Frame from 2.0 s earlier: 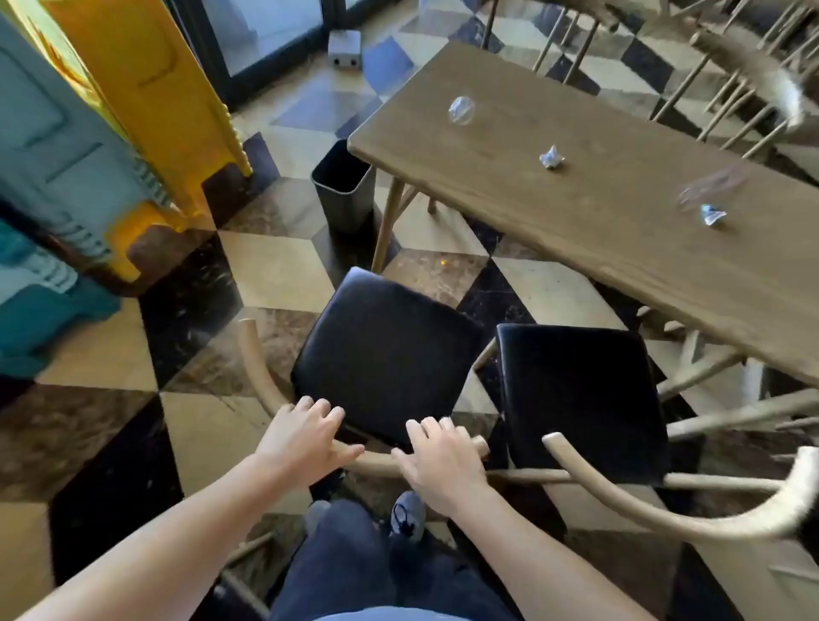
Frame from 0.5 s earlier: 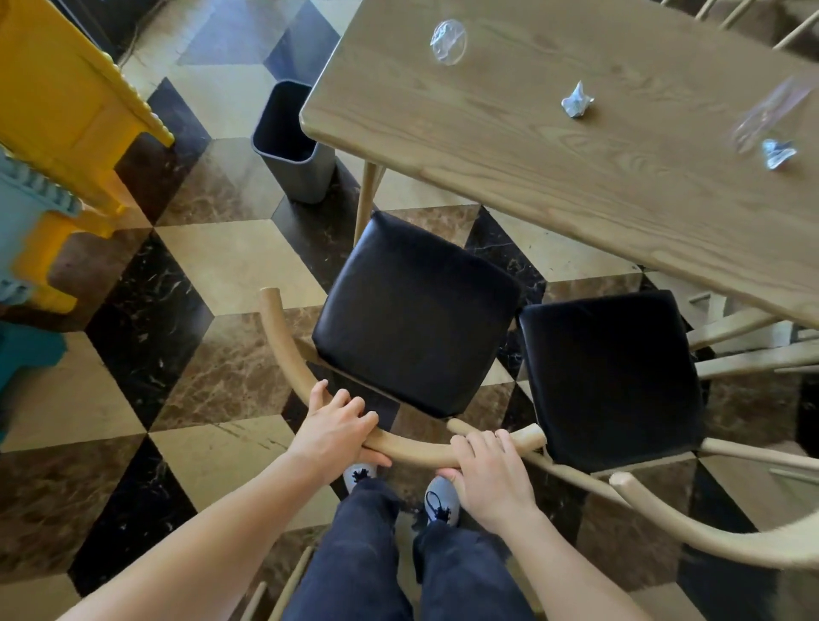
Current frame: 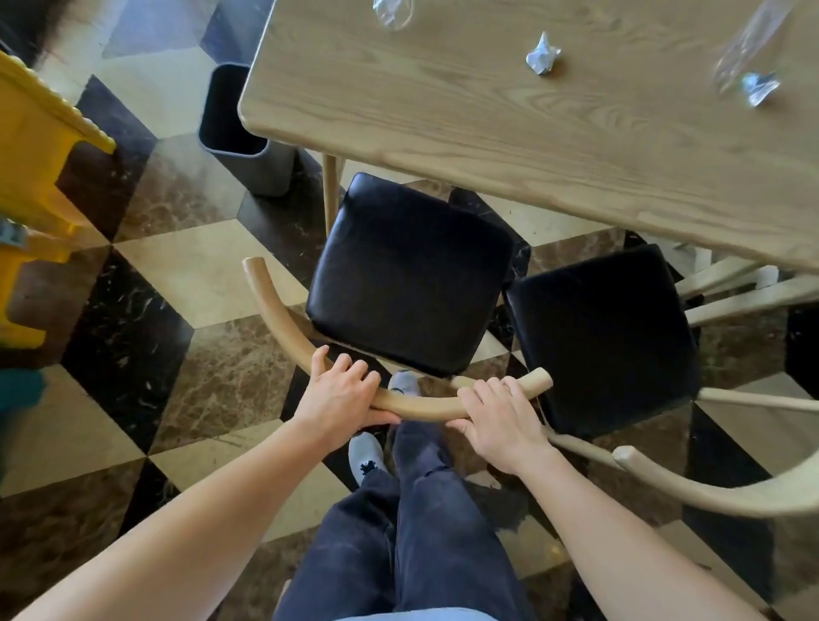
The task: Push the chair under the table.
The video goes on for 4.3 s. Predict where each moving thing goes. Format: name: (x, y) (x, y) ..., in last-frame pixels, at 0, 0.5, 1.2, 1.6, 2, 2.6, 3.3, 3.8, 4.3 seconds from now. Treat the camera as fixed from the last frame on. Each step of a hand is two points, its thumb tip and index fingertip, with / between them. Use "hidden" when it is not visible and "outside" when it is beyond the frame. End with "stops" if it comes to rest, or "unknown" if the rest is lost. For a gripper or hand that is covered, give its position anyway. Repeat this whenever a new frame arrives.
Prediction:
wooden chair with black seat: (404, 288) (408, 268) (414, 261) (424, 257) (422, 257) (423, 241) stops
left hand: (402, 415)/(360, 396) (417, 327)/(378, 311) (387, 313)/(376, 290) (402, 295)/(391, 277) (399, 295)/(389, 275) (423, 316)/(416, 286) (665, 453)/(641, 447) (779, 531)/(764, 533) (790, 510)/(772, 514)
right hand: (449, 416)/(464, 397) (461, 333)/(475, 325) (479, 319)/(494, 307) (509, 306)/(513, 289) (504, 307)/(509, 289) (516, 336)/(515, 319) (723, 494)/(716, 488) outside outside

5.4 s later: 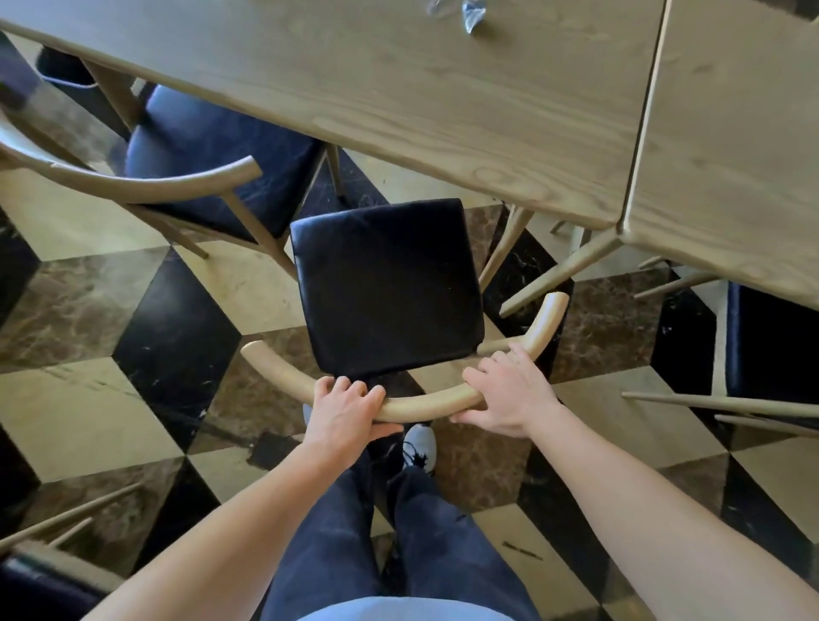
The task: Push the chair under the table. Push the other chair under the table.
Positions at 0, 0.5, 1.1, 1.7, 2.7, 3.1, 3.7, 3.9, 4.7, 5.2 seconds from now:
wooden chair with black seat: (390, 301) (392, 297) (378, 265) (380, 257) (398, 241) (404, 227) (414, 213) (403, 214) (255, 235) (255, 235)
left hand: (400, 424)/(369, 410) (361, 412)/(347, 390) (306, 357)/(311, 330) (314, 361)/(312, 334) (334, 335)/(336, 312) (353, 305)/(348, 284) (365, 293)/(360, 269) (356, 291)/(354, 268) outside outside
right hand: (450, 407)/(469, 385) (416, 410)/(440, 397) (357, 370)/(392, 365) (366, 369)/(397, 369) (388, 347)/(418, 355) (406, 321)/(435, 325) (415, 303)/(441, 300) (409, 306)/(437, 298) (49, 247)/(67, 255) outside

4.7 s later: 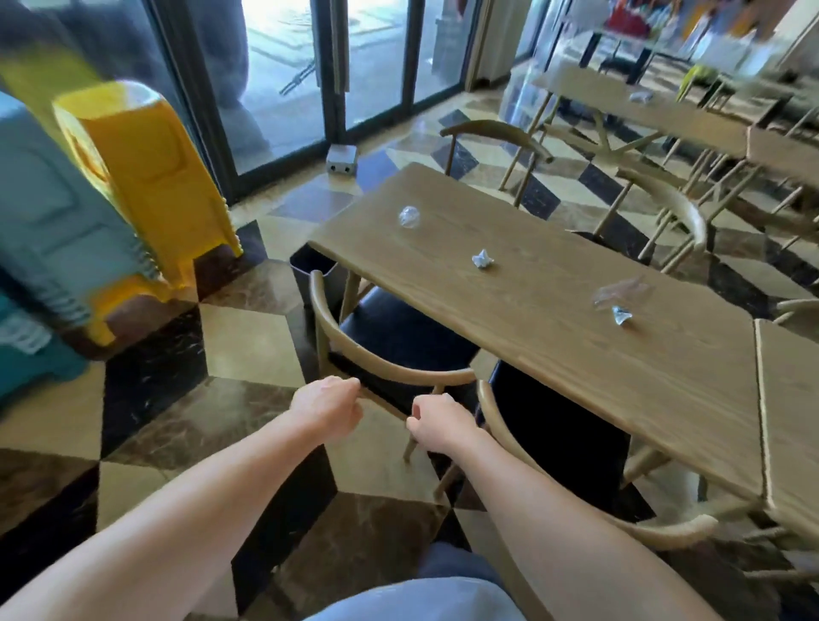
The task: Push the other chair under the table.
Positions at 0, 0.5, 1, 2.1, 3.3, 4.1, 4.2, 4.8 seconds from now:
left hand: (362, 395)/(354, 399) (202, 327)/(195, 335) (150, 248)/(144, 257) (181, 100)/(175, 101) (317, 65)/(316, 69) (422, 64)/(422, 67) (436, 63)/(437, 66) (493, 84)/(499, 91)
right hand: (409, 415)/(414, 422) (275, 327)/(280, 332) (230, 244)/(238, 250) (234, 134)/(240, 143) (340, 86)/(345, 95) (440, 66)/(441, 72) (449, 60)/(451, 67) (483, 92)/(487, 100)

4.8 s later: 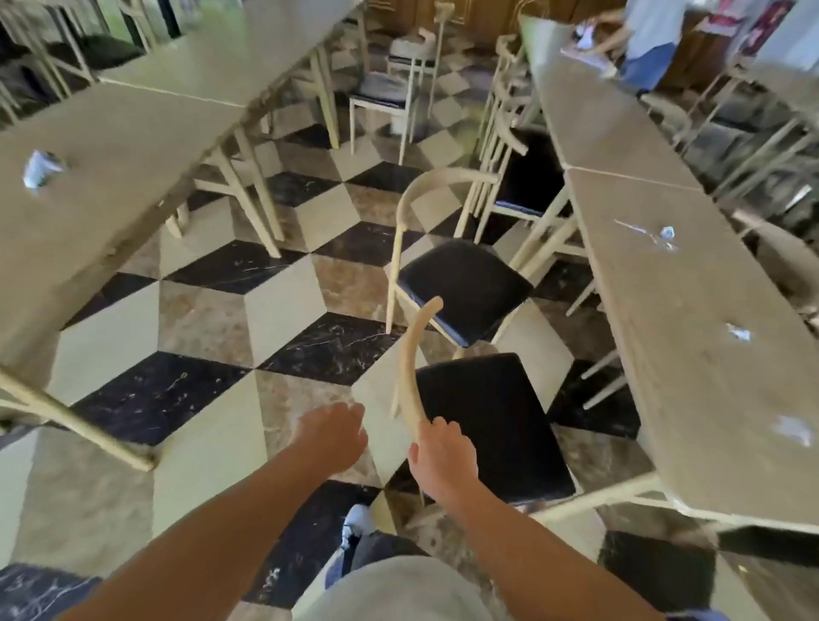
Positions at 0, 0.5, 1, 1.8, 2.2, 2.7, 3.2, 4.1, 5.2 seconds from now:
wooden chair with black seat: (484, 423) (484, 423) (484, 423) (469, 406) (477, 406) (503, 398) (513, 381) (548, 389) (548, 398)
left hand: (363, 422)/(356, 404) (373, 364)/(374, 359) (374, 337)/(372, 337) (404, 352)/(414, 346) (415, 344)/(423, 344) (452, 328)/(459, 330) (469, 313)/(471, 312) (538, 303)/(534, 317) (545, 323)/(547, 320)
right hand: (411, 437)/(421, 424) (411, 411)/(421, 409) (389, 391)/(403, 401) (407, 390)/(417, 422) (412, 382)/(425, 415) (451, 357)/(460, 388) (470, 339)/(477, 371) (533, 336)/(536, 364) (547, 356)/(555, 385)

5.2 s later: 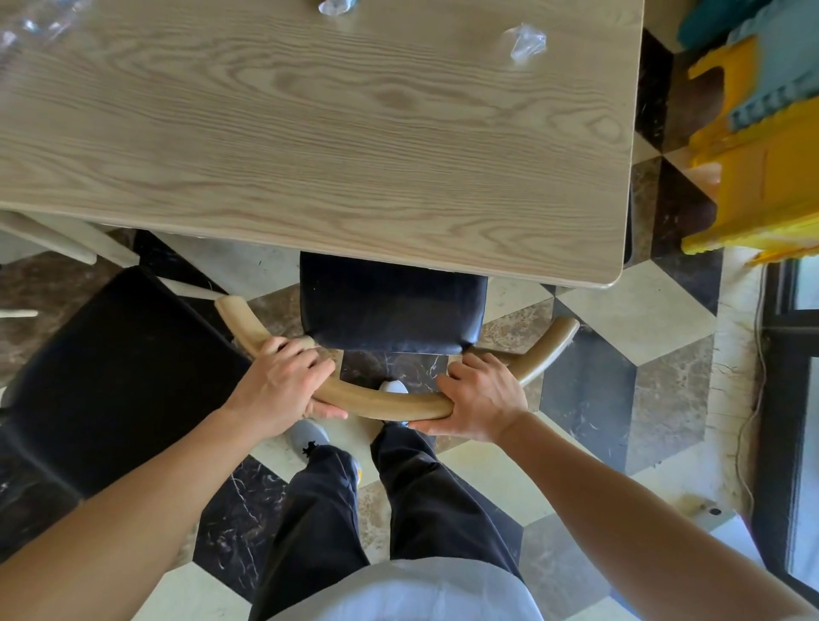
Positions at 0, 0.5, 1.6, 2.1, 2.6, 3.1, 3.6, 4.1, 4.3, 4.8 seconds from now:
wooden chair with black seat: (392, 318) (395, 312) (376, 299) stops
wooden chair with black seat: (115, 382) (115, 382) (115, 382) (115, 382) (115, 382) (115, 382) (126, 416) (140, 411) (137, 412) (133, 378)
left hand: (348, 405)/(317, 370) (343, 396)/(316, 368) (161, 600)/(148, 600) outside outside outside outside outside outside outside
right hand: (415, 416)/(447, 390) (411, 408)/(449, 388) (288, 518)/(300, 504) outside outside outside outside outside outside outside

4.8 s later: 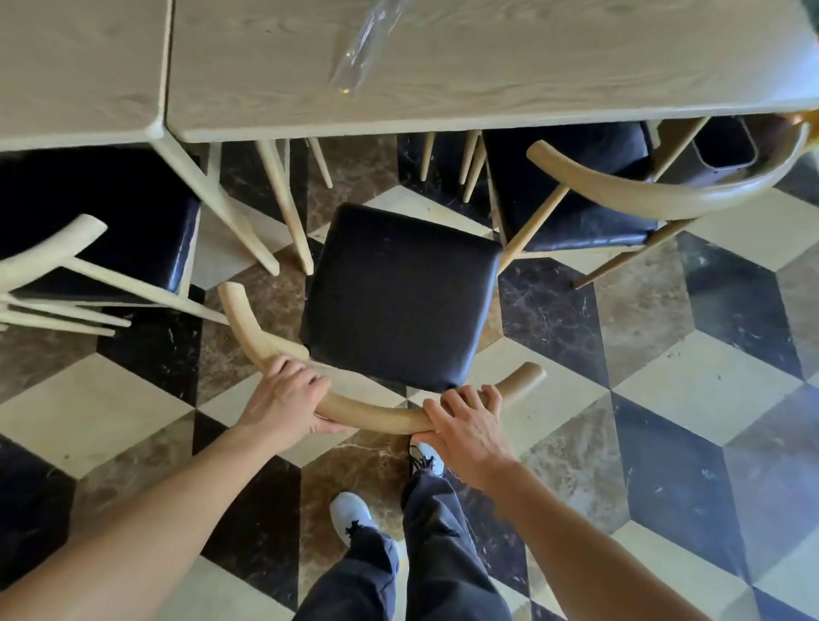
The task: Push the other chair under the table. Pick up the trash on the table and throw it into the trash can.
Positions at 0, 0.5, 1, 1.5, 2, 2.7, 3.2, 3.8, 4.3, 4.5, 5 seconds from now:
wooden chair with black seat: (397, 307) (393, 265) (368, 236) (379, 220) (383, 219) (379, 208) (387, 201) (382, 186) stops
left hand: (342, 429)/(315, 394) (383, 357)/(342, 340) (352, 291)/(315, 278) (387, 252)/(344, 252) (383, 255)/(341, 253) (380, 242)/(340, 238) (379, 229)/(368, 217) (398, 131)/(391, 136) (527, 121)/(514, 122) (635, 124)/(623, 127) (786, 115)/(773, 119)
right hand: (418, 427)/(433, 409) (448, 345)/(454, 327) (417, 268)/(426, 258) (448, 221)/(446, 210) (445, 235)/(448, 225) (441, 222)/(444, 206) (456, 201)/(450, 197) (504, 115)/(501, 118) (651, 136)/(648, 147) (748, 175)/(739, 183) outside

